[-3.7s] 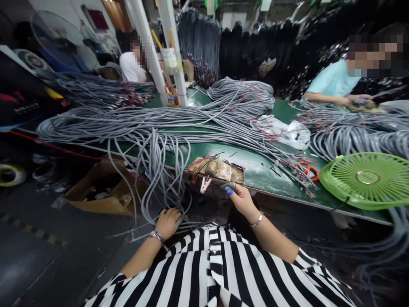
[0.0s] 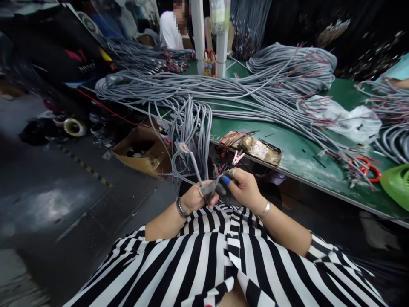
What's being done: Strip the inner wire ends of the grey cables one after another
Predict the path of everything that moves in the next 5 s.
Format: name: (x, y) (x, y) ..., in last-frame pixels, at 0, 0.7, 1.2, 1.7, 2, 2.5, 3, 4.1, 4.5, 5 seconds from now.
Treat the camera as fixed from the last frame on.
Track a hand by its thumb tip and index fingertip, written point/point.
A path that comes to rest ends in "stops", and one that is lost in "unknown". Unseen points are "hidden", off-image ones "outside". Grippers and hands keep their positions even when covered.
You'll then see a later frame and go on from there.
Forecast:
grey cable: (201, 182) (219, 178) (208, 181) (203, 177) (205, 181) (212, 181) (216, 165) (221, 164) (218, 179) (215, 167)
left hand: (214, 183)/(219, 192) (224, 189)/(221, 191) (220, 185)/(223, 191) (211, 176)/(214, 183) (215, 183)/(218, 188) (223, 191)/(226, 198) (228, 170)/(228, 171) (232, 172)/(232, 174) (227, 183)/(227, 186) (227, 174)/(226, 174)
right hand: (225, 177)/(227, 183) (227, 181)/(224, 170) (228, 175)/(231, 184) (233, 175)/(231, 172) (224, 179)/(220, 180) (246, 179)/(246, 184) (244, 154)/(238, 164) (243, 150)/(238, 162) (246, 158)/(240, 167) (241, 149)/(240, 160)

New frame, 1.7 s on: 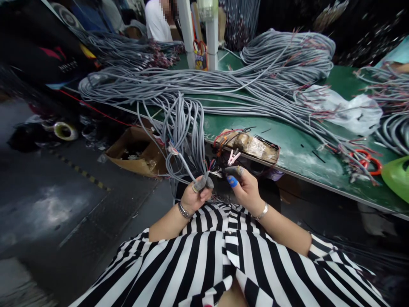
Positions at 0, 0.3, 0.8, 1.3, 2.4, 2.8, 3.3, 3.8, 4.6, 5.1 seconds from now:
grey cable: (197, 182) (200, 185) (207, 185) (211, 167) (216, 165) (214, 182) (210, 169) (214, 166) (205, 183) (214, 181)
left hand: (205, 179)/(209, 186) (210, 187)/(214, 191) (218, 196)/(223, 202) (223, 171)/(224, 172) (228, 174)/(228, 175) (223, 186)/(223, 188) (223, 176)/(223, 176) (227, 173)/(227, 173) (216, 186)/(222, 195) (217, 183)/(219, 191)
right hand: (229, 177)/(227, 174) (220, 182)/(216, 183) (243, 182)/(243, 185) (240, 154)/(235, 164) (238, 150)/(234, 162) (242, 159)/(236, 168) (236, 149)/(236, 160) (238, 151)/(233, 161) (229, 175)/(229, 175) (218, 182)/(220, 180)

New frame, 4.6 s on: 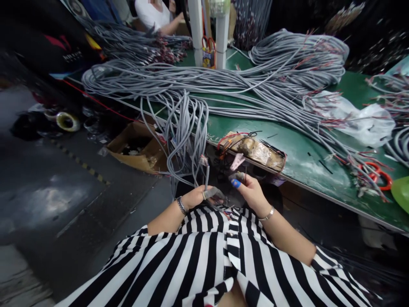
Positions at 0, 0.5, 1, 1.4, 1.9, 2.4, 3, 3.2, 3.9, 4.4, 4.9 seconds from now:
grey cable: (206, 186) (216, 186) (224, 183) (223, 192) (221, 186) (226, 168) (229, 173) (226, 178) (223, 170) (228, 170) (218, 189)
left hand: (217, 190)/(223, 199) (219, 189)/(220, 196) (227, 188)/(224, 191) (222, 192)/(225, 199) (220, 188)/(223, 188) (227, 172)/(227, 171) (232, 176)/(231, 176) (227, 182)/(228, 181) (223, 176)/(225, 171) (229, 176)/(230, 172) (215, 190)/(219, 187)
right hand: (232, 180)/(232, 180) (220, 188)/(222, 185) (231, 182)/(232, 181) (232, 191)/(231, 192) (242, 175)/(244, 179) (244, 154)/(238, 165) (246, 154)/(237, 166) (249, 157)/(237, 167) (243, 153)/(242, 166) (243, 154)/(237, 165) (250, 163)/(242, 174)

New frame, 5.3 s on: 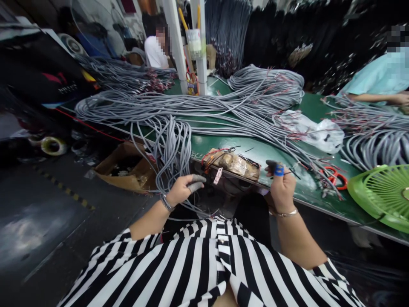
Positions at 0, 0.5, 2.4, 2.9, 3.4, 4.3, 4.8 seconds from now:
grey cable: hidden (220, 135) hidden hidden (176, 208) (196, 200) (201, 200)
thin black pick tool: (288, 172) (295, 165) hidden hidden hidden hidden (224, 196)
left hand: (202, 184)/(204, 181) (224, 140)/(222, 132) unknown

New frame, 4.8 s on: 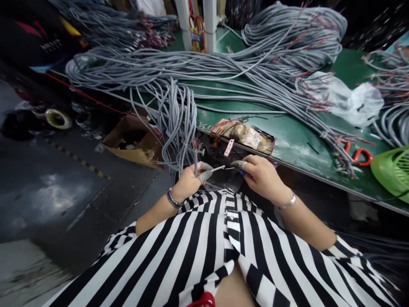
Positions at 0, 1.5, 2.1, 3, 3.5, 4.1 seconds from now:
left hand: (214, 173)/(212, 172) (220, 177)/(218, 181) (218, 177)/(219, 177) (219, 179)/(220, 178) (222, 178)/(219, 179) (223, 180)/(220, 180)
right hand: (241, 170)/(236, 169) (236, 170)/(235, 172) (242, 172)/(245, 176) (233, 174)/(232, 175) stops

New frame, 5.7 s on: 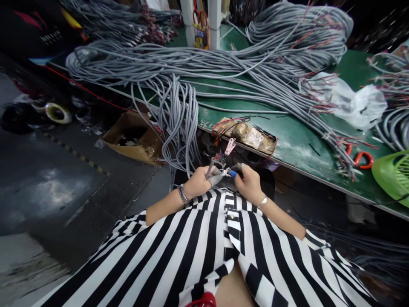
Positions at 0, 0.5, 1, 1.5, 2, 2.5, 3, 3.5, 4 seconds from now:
grey cable: (219, 175) (218, 173) (220, 174) (218, 174) (218, 175) (223, 188) (220, 177) stops
left hand: (224, 179)/(223, 180) (221, 177)/(219, 175) (223, 181)/(222, 181) (222, 178)/(219, 178) (222, 180)/(219, 179) (228, 192)/(222, 191) (224, 182)/(221, 181) stops
right hand: (234, 172)/(233, 174) (234, 175)/(235, 176) (235, 172)/(236, 174) (243, 174)/(245, 176) (237, 174)/(241, 178) (250, 158)/(249, 159) (240, 177)/(243, 180) (238, 178)/(240, 181) (233, 178)/(234, 181)

